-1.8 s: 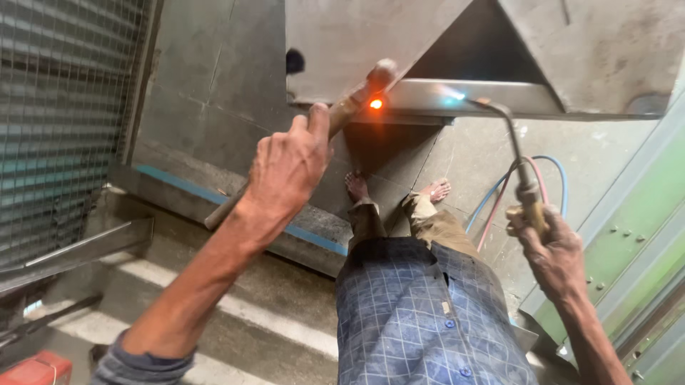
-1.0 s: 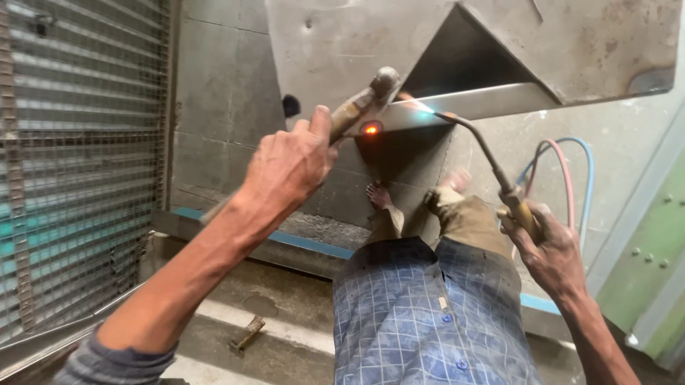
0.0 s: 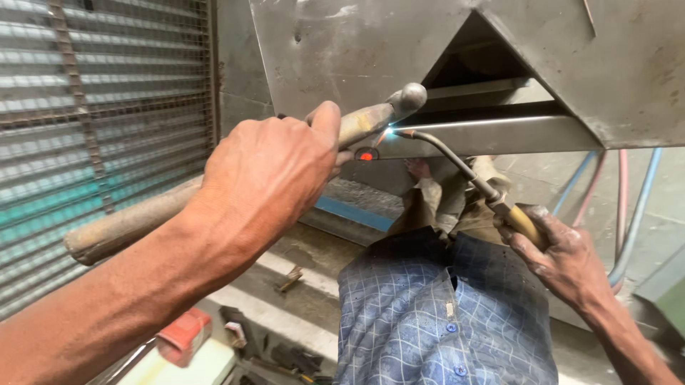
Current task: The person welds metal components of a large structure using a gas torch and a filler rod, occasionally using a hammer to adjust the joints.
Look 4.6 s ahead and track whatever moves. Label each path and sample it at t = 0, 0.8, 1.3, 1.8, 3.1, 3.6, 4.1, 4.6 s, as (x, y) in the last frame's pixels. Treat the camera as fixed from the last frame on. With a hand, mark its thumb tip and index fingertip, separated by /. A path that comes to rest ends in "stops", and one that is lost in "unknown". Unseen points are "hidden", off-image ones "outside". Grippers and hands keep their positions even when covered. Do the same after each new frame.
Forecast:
ball-peen hammer with wooden handle: (268, 163) (267, 163) (263, 175) (271, 181) (272, 187) (277, 183) (264, 185) (268, 183)
gas welding torch with brass handle: (500, 204) (489, 204) (487, 204) (489, 206) (488, 206) (488, 206) (463, 207) (481, 210)
left hand: (342, 152)/(302, 140) (340, 159)/(301, 144) (339, 165)/(298, 156) (341, 172)/(304, 159) (342, 175)/(300, 172) (348, 170)/(310, 164) (325, 174)/(283, 162) (342, 175)/(299, 170)
right hand: (509, 239)/(509, 220) (499, 237)/(509, 221) (498, 233)/(503, 216) (498, 234)/(500, 214) (488, 243)/(507, 225) (488, 242)/(505, 222) (469, 234)/(483, 210) (491, 239)/(495, 206)

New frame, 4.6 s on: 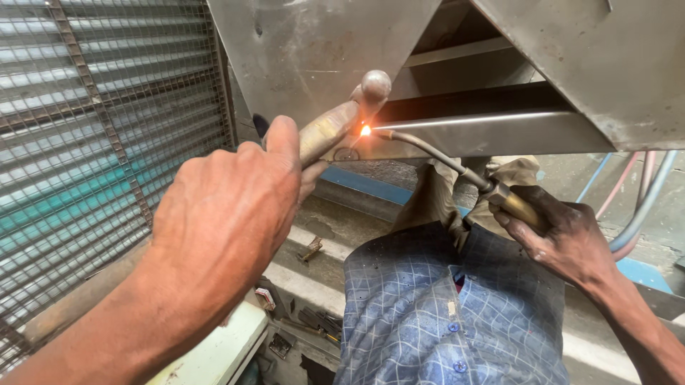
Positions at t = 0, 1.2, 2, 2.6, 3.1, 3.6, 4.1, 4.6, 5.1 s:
ball-peen hammer with wooden handle: (230, 195) (230, 196) (189, 204) (190, 205) (201, 204) (211, 198) (263, 201) (295, 184) (287, 214)
gas welding torch with brass handle: (497, 192) (508, 177) (516, 173) (523, 164) (529, 165) (556, 161) (671, 144) outside outside
left hand: (311, 180)/(265, 176) (318, 164)/(272, 161) (315, 151)/(264, 149) (309, 146)/(266, 142) (314, 149)/(272, 147) (327, 146)/(281, 139) (334, 152)/(300, 144) (345, 157)/(315, 144) (338, 178)/(315, 166)
right hand: (505, 226)/(514, 188) (522, 214)/(538, 188) (525, 218)/(554, 174) (519, 213)/(550, 183) (535, 215)/(564, 169) (544, 214)/(566, 182) (620, 186)/(631, 169) (639, 190)/(646, 176) (643, 195)/(648, 178)

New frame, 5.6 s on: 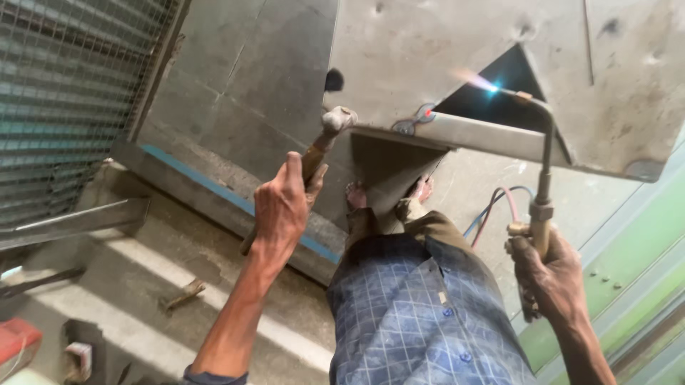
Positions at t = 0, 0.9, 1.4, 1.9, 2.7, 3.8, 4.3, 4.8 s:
ball-peen hammer with wooden handle: (302, 173) outside outside stops
gas welding torch with brass handle: (541, 213) outside outside outside (527, 208) (507, 198) (521, 188) (510, 189)
thin filler rod: (588, 41) (588, 41) outside outside (315, 197) (317, 242) (331, 235) (322, 226)
left hand: (326, 171)/(302, 170) outside outside outside (295, 200)/(292, 197) (333, 229)/(327, 223) (350, 214)/(346, 204) (346, 205)/(343, 195)
right hand: (519, 240)/(518, 233) outside outside outside (530, 240)/(529, 224) (514, 235)/(519, 209) (517, 223)/(517, 207) (504, 234)/(514, 207)

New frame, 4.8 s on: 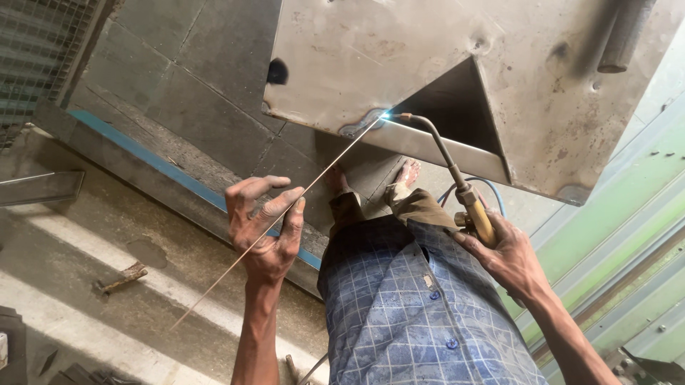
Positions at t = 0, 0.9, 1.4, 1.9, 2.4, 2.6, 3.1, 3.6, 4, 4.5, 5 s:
gas welding torch with brass handle: (468, 197) (453, 211) (462, 216) (485, 196) (484, 198) (494, 218) (496, 196) (474, 180) (522, 192) (476, 198) (471, 193)
thin filler rod: (276, 222) (280, 231) (238, 220) (255, 215) (243, 215) (197, 224) (163, 224) (162, 195) (224, 209) (281, 218) (284, 214)
left hand: (304, 202)/(301, 191) (315, 195)/(311, 187) (275, 188)/(275, 185) (290, 194)/(290, 186) (271, 195)/(270, 190) (229, 197)/(226, 193) (186, 207)/(188, 202) (193, 179)/(196, 172) (254, 190)/(254, 185) (311, 198)/(308, 186) (306, 199)/(303, 187)
right hand: (458, 241)/(470, 215) (455, 247)/(469, 232) (462, 257)/(472, 243) (472, 238)/(476, 217) (482, 230)/(478, 213) (488, 241)/(488, 214) (498, 231)/(507, 210) (480, 227)/(492, 203) (502, 233)/(507, 220) (464, 239)/(473, 215) (464, 230)/(473, 221)

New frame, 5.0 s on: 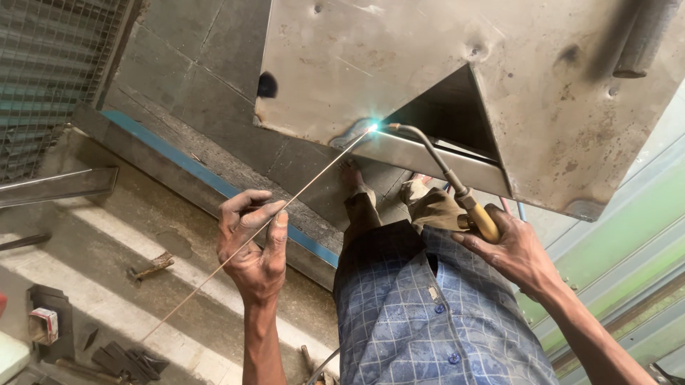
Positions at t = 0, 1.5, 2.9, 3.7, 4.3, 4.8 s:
thin filler rod: (257, 233) (257, 248) (256, 234) (257, 234) (261, 238) (274, 248)
left hand: (284, 215)/(281, 204) (299, 216)/(293, 204) (288, 214)/(285, 201) (291, 213)/(287, 201) (298, 215)/(291, 202) (311, 220)/(303, 207)
right hand: (457, 239)/(470, 228) (471, 232)/(477, 223) (476, 231)/(483, 221) (475, 230)/(476, 217) (463, 241)/(480, 225) (459, 239)/(476, 220)

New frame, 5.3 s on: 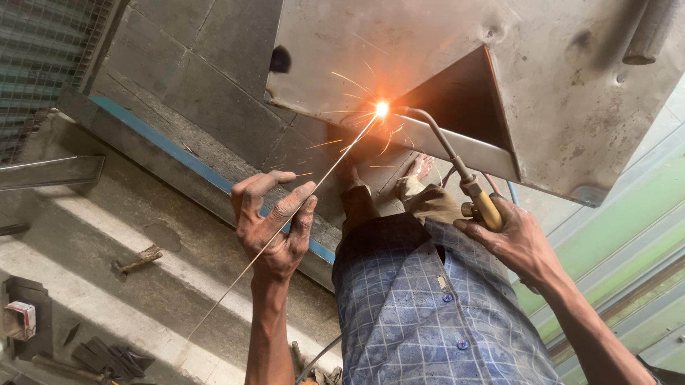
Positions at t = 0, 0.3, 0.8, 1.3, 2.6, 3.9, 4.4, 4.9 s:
right hand: (457, 228)/(471, 216) (459, 226)/(471, 203) (459, 228)/(471, 213) (461, 226)/(473, 214) (460, 227)/(474, 213) (461, 226)/(472, 211) (461, 222)/(474, 199) (460, 223)/(472, 201)

